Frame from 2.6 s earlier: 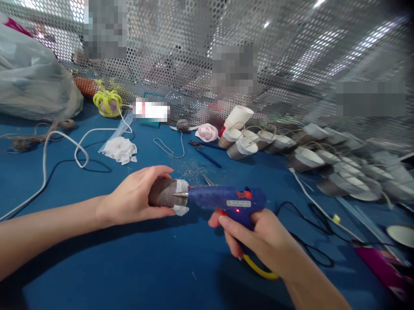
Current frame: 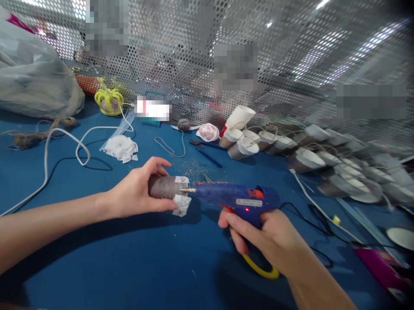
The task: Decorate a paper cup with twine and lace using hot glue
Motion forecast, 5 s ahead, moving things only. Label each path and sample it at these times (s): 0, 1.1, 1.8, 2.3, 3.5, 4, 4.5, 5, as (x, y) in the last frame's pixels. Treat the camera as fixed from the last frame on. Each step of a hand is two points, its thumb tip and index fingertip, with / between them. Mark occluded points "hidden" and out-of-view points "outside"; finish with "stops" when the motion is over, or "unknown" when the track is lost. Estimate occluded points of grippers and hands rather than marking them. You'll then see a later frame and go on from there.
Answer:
twine-wrapped paper cup with white lace trim: (169, 189) (170, 193) (169, 191) (168, 189) (167, 178) (167, 181) (173, 189) (175, 198)
blue hot glue gun: (239, 200) (244, 196) (240, 197) (240, 199) (250, 167) (241, 175) (233, 182) (233, 182)
left hand: (175, 204)/(170, 169) (175, 209)/(170, 171) (176, 208)/(170, 171) (176, 203)/(169, 170) (173, 188)/(164, 164) (175, 183)/(165, 162) (183, 207)/(169, 167) (177, 206)/(181, 197)
right hand: (221, 211)/(227, 232) (224, 207)/(220, 220) (223, 208)/(220, 223) (222, 210)/(220, 224) (242, 171)/(244, 184) (212, 182)/(209, 181) (187, 198)/(182, 196) (185, 202)/(185, 206)

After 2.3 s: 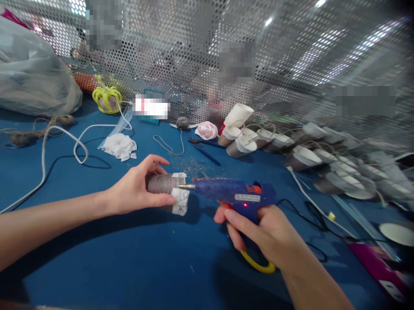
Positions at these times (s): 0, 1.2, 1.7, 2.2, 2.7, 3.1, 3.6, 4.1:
twine-wrapped paper cup with white lace trim: (167, 186) (165, 176) (166, 178) (172, 186) (174, 194) (167, 201) (165, 202) (163, 205)
blue hot glue gun: (238, 195) (248, 164) (239, 172) (232, 177) stops
left hand: (174, 200)/(168, 167) (172, 185)/(163, 161) (174, 180)/(163, 160) (182, 203)/(167, 165) (176, 202)/(179, 194) (171, 186)/(168, 188) (172, 183)/(163, 186) (175, 188)/(177, 177)
right hand: (221, 206)/(218, 220) (240, 168)/(242, 181) (210, 179)/(208, 178) (186, 195)/(181, 193) (183, 199)/(184, 203) (180, 201)/(178, 206) (179, 203)/(179, 209) (181, 211)/(181, 215)

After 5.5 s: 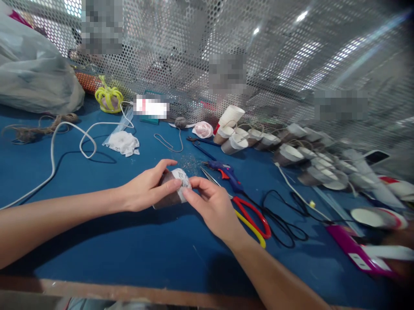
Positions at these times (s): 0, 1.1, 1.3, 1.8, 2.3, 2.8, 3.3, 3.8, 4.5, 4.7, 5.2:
twine-wrapped paper cup with white lace trim: (172, 191) (177, 183) (179, 181) (181, 186) (181, 187) (184, 189) (185, 201) (184, 200) (177, 180) (176, 181) (173, 182)
left hand: (181, 179)/(178, 166) (182, 172)/(179, 170) (182, 169)/(182, 173) (187, 187)/(181, 169) (186, 190)/(184, 170) (185, 210)/(187, 170) (183, 203)/(189, 183) (180, 187)/(196, 185) (181, 200)/(179, 170) (180, 202)/(177, 170) (182, 182)/(174, 171)
right hand: (184, 189)/(182, 192) (201, 175)/(201, 170) (216, 168)/(207, 175) (188, 183)/(190, 177) (183, 194)/(195, 200) (215, 163)/(210, 173) (195, 176)/(193, 184) (201, 169)/(195, 176) (199, 170)/(205, 177) (201, 166)/(202, 176) (192, 179)/(189, 167)

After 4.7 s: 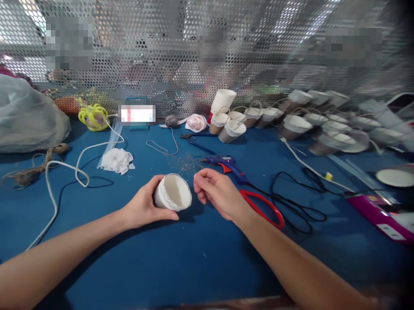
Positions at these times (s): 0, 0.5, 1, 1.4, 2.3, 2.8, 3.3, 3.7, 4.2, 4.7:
twine-wrapped paper cup with white lace trim: (172, 194) (169, 197) (172, 206) (170, 193) (169, 191) (169, 191) (168, 189) (166, 185) (164, 182) (161, 178)
blue hot glue gun: (227, 164) (227, 164) (227, 164) (227, 164) (226, 180) (223, 186) stops
left hand: (179, 217)/(171, 180) (174, 200)/(169, 181) (172, 195)/(172, 189) (179, 213)/(167, 183) (166, 202)/(170, 182) (167, 202)/(168, 183) (167, 203)/(167, 183) (165, 201)/(165, 180) (166, 197)/(163, 176) (166, 194)/(159, 172)
right hand: (193, 174)/(198, 183) (183, 195)/(181, 178) (177, 199)/(177, 185) (235, 156)/(233, 161) (211, 190)/(216, 199) (209, 197)/(225, 209) (211, 198)/(227, 211) stops

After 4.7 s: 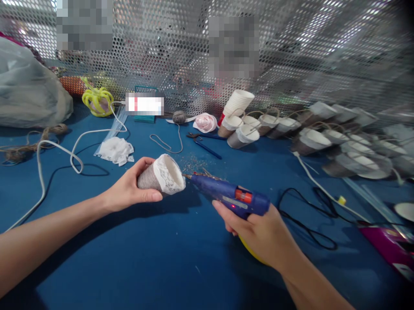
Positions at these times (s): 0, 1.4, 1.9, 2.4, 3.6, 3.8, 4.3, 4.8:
twine-wrapped paper cup with white lace trim: (161, 176) (170, 189) (170, 188) (168, 185) (168, 186) (168, 184) (168, 186) (171, 182)
blue hot glue gun: (231, 195) (222, 182) (223, 181) (226, 183) (223, 180) (226, 181) (229, 185) (234, 178)
left hand: (164, 195)/(159, 169) (148, 196)/(175, 180) (149, 196)/(174, 180) (153, 191)/(173, 178) (148, 196)/(173, 178) (148, 194)/(173, 175) (155, 198)/(173, 175) (158, 207)/(176, 171)
right hand: (214, 206)/(232, 226) (217, 187)/(212, 197) (218, 186)/(212, 197) (211, 190)/(213, 210) (218, 188)/(212, 203) (218, 189)/(208, 203) (216, 195)/(213, 205) (232, 185)/(219, 192)

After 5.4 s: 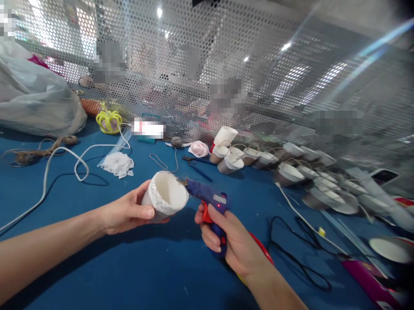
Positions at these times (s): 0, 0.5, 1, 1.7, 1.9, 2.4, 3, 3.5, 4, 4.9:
twine-wrapped paper cup with white lace trim: (165, 197) (164, 200) (163, 201) (160, 190) (160, 191) (160, 194) (158, 189) (157, 188) (155, 185) (159, 188)
blue hot glue gun: (212, 197) (222, 203) (221, 203) (212, 196) (213, 203) (218, 203) (225, 211) (225, 211) (227, 213) (227, 201)
left hand: (154, 213)/(167, 184) (156, 217)/(167, 191) (154, 216)/(166, 190) (156, 205)/(162, 180) (159, 206)/(160, 181) (160, 210)/(161, 185) (159, 208)/(160, 180) (160, 206)/(159, 178) (158, 203)/(157, 174) (155, 206)/(160, 179)
right hand: (206, 203)/(199, 212) (208, 210)/(205, 223) (210, 210)/(206, 221) (206, 202)/(198, 214) (200, 208)/(196, 222) (207, 210)/(202, 217) (209, 220)/(226, 242) (209, 222)/(228, 245) (209, 222)/(220, 239) (214, 208)/(208, 219)

